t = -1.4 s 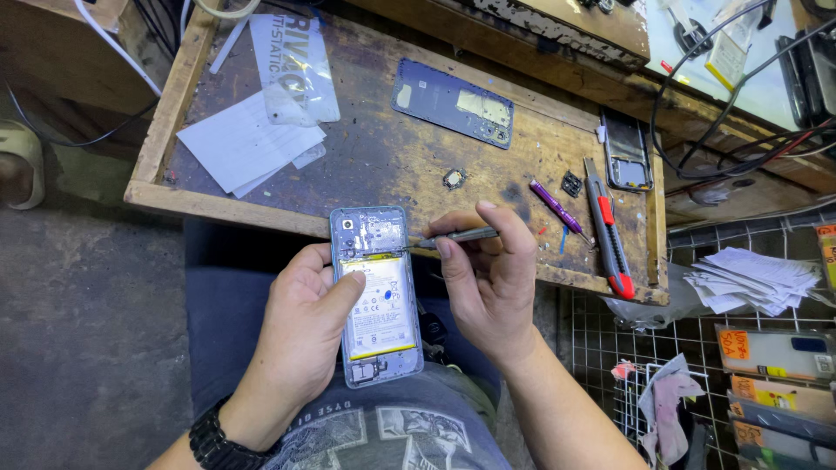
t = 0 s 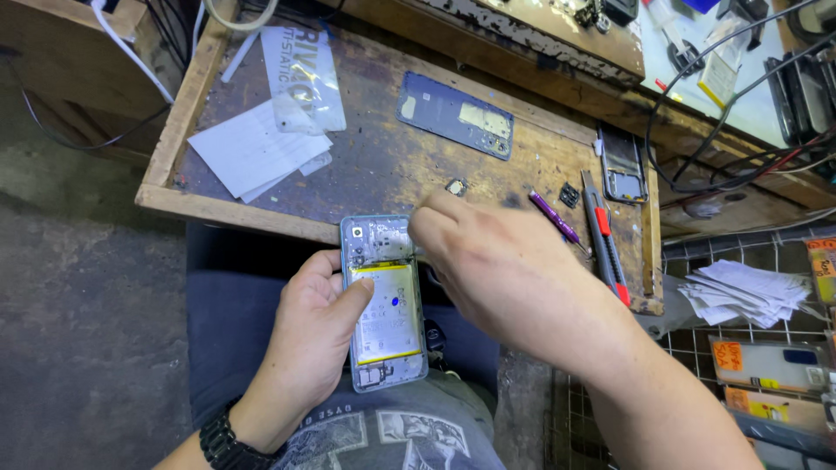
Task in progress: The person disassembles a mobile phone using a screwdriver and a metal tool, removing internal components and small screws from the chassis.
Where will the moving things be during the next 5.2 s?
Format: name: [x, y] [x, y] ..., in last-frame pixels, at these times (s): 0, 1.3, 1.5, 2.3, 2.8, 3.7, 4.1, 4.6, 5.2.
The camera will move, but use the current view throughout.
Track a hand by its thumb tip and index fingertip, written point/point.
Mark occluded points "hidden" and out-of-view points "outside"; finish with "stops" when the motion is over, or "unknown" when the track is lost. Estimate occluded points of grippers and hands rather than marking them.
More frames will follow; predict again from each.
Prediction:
slim silver metal tool: hidden [537, 132] [481, 132] [458, 115] [465, 65] [360, 192] [357, 197] [363, 198] [416, 201]
right hand: [426, 255]/[433, 245] [524, 160]/[510, 156] [465, 168]/[465, 161] [441, 150]/[444, 144] [448, 97]/[454, 92] [364, 242]/[361, 227] [365, 247]/[362, 235] [367, 246]/[354, 231] [399, 225]/[439, 158]

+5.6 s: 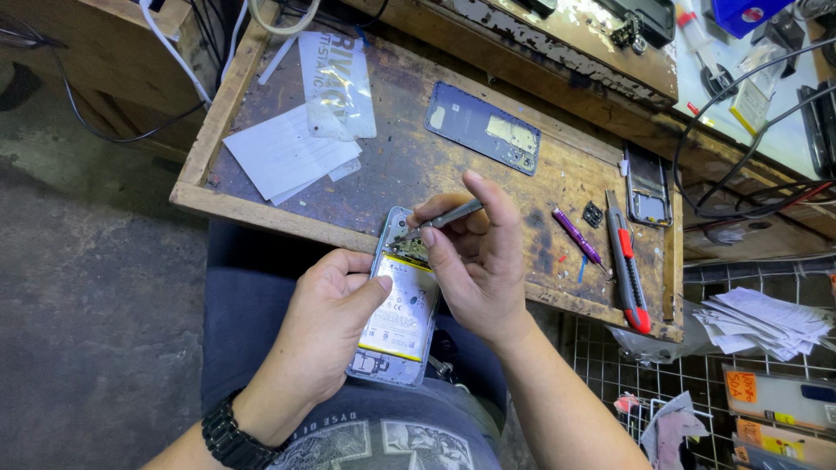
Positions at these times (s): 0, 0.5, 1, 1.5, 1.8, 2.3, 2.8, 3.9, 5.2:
teal phone with exposed battery: [401, 298] [399, 300] [398, 299] [400, 303] [401, 301] [403, 297] [404, 302] [451, 282] [388, 210]
slim silver metal tool: [448, 217] [430, 231] hidden hidden hidden hidden [507, 211] [469, 265] [469, 265]
small flat metal pry pick: [482, 203] [482, 203] [482, 203] [482, 203] [482, 203] [482, 203] [482, 203] [482, 203] [508, 211]
left hand: [388, 278]/[393, 268] [388, 278]/[392, 267] [389, 279]/[391, 270] [389, 279]/[392, 268] [391, 276]/[393, 266] [391, 276]/[391, 266] [392, 282]/[391, 273] [453, 330]/[440, 254] [332, 193]/[407, 177]
right hand: [426, 241]/[467, 181] [420, 250]/[430, 215] [406, 236]/[445, 227] [399, 246]/[410, 230] [405, 241]/[430, 225] [405, 234]/[441, 228] [522, 217]/[523, 204] [455, 373]/[467, 256] [532, 215]/[524, 208]

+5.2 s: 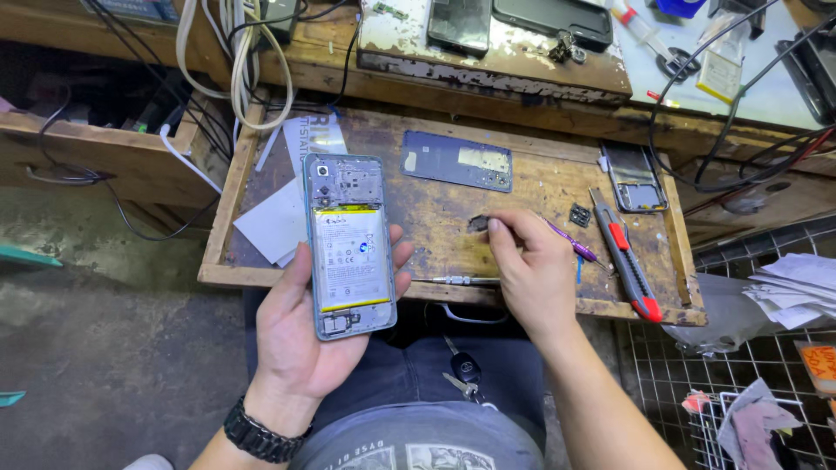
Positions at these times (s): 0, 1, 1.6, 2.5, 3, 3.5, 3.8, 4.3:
teal phone with exposed battery: [350, 245] [364, 225] [378, 207] [383, 207] [388, 207] [387, 208] [392, 211] [393, 196]
small flat metal pry pick: [479, 223] [452, 243] stops
left hand: [296, 242]/[365, 215] [388, 238]/[365, 196] [418, 213]/[365, 191] [423, 212]/[364, 183] [431, 214]/[359, 179] [431, 218]/[359, 179] [431, 222]/[364, 184] [431, 198]/[367, 171]
right hand: [493, 222]/[487, 217] [461, 230]/[460, 227] [432, 283]/[417, 251] [430, 285]/[415, 261] [435, 286]/[413, 264] [435, 277]/[413, 265] [434, 278]/[414, 263] [434, 241]/[419, 242]

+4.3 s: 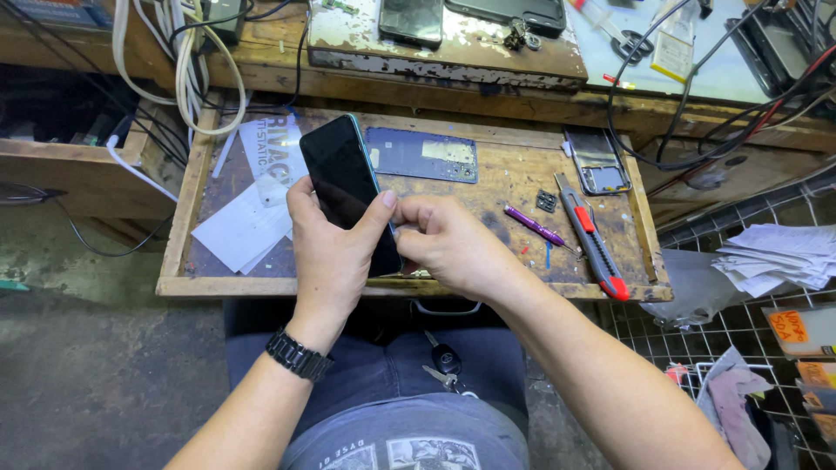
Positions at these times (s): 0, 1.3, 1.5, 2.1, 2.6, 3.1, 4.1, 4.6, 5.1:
teal phone with exposed battery: [350, 196] [338, 194] [342, 200] [344, 201] [310, 192] [290, 200] [284, 190] [289, 202] [291, 213]
small flat metal pry pick: [416, 233] [416, 233] [416, 233] [416, 233] [416, 233] [435, 224] [407, 258] [409, 249] [408, 248]
left hand: [388, 195]/[322, 173] [386, 258]/[338, 157] [391, 267]/[343, 158] [404, 273]/[358, 158] [381, 255]/[322, 156] [375, 252]/[302, 157] [372, 229]/[292, 156] [378, 238]/[281, 152] [377, 245]/[282, 172]
right hand: [396, 238]/[381, 240] [404, 266]/[395, 235] [410, 269]/[410, 237] [424, 265]/[450, 229] [441, 251]/[442, 231] [451, 219]/[441, 214] [417, 270]/[407, 242] [420, 262]/[422, 243] [399, 273]/[411, 249]

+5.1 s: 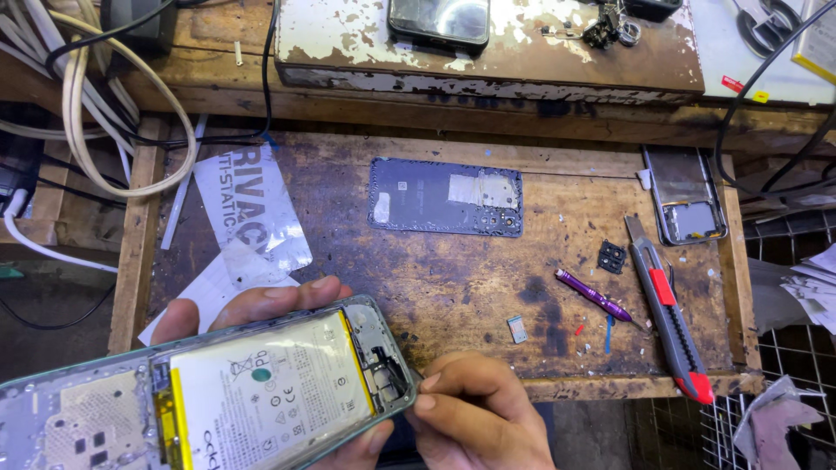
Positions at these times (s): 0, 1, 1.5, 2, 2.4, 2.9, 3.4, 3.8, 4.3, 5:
teal phone with exposed battery: [216, 398] [241, 393] [246, 396] [244, 405] [240, 408] [245, 420] [376, 428] outside outside outside
left hand: [364, 430]/[205, 296] [393, 423]/[218, 290] [397, 412]/[224, 298] [402, 432]/[228, 308] [396, 430]/[234, 306] [396, 457]/[223, 328] [272, 453]/[339, 410] outside outside outside
right hand: [406, 417]/[421, 402] [422, 412]/[445, 403] [416, 408]/[444, 395] [434, 415]/[450, 386] [435, 420]/[448, 400] [440, 429]/[450, 392] [467, 419]/[475, 362] [477, 426]/[462, 402] outside outside

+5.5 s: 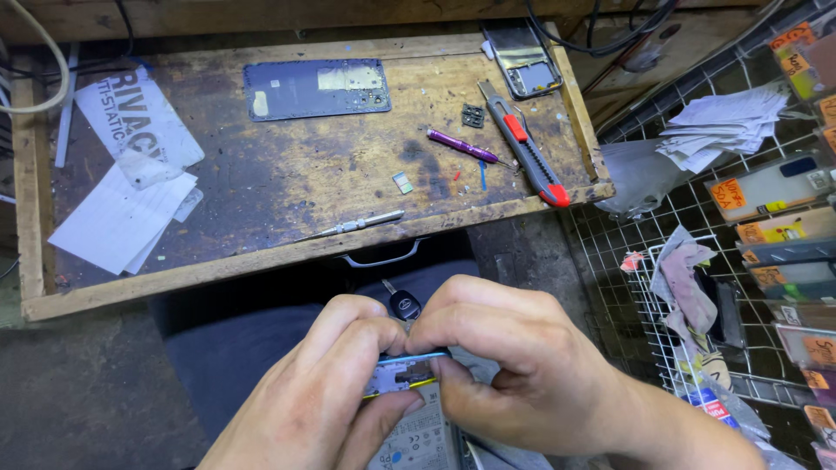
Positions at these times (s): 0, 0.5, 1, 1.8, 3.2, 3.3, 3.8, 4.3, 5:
teal phone with exposed battery: [415, 428] [412, 429] [408, 420] [412, 425] [412, 430] [412, 434] [410, 430] [414, 440] [391, 425]
left hand: [409, 414]/[402, 344] [406, 416]/[406, 350] [402, 400]/[396, 346] [407, 407]/[399, 340] [405, 410]/[401, 359] [410, 413]/[399, 362] [393, 389]/[393, 365] [413, 410]/[409, 390] [363, 363]/[379, 360]
right hand: [436, 361]/[418, 349] [436, 371]/[416, 344] [445, 357]/[421, 342] [413, 375]/[416, 348] [422, 374]/[417, 335] [432, 375]/[429, 349] [447, 371]/[423, 351] [443, 410]/[418, 396] [429, 367]/[399, 367]

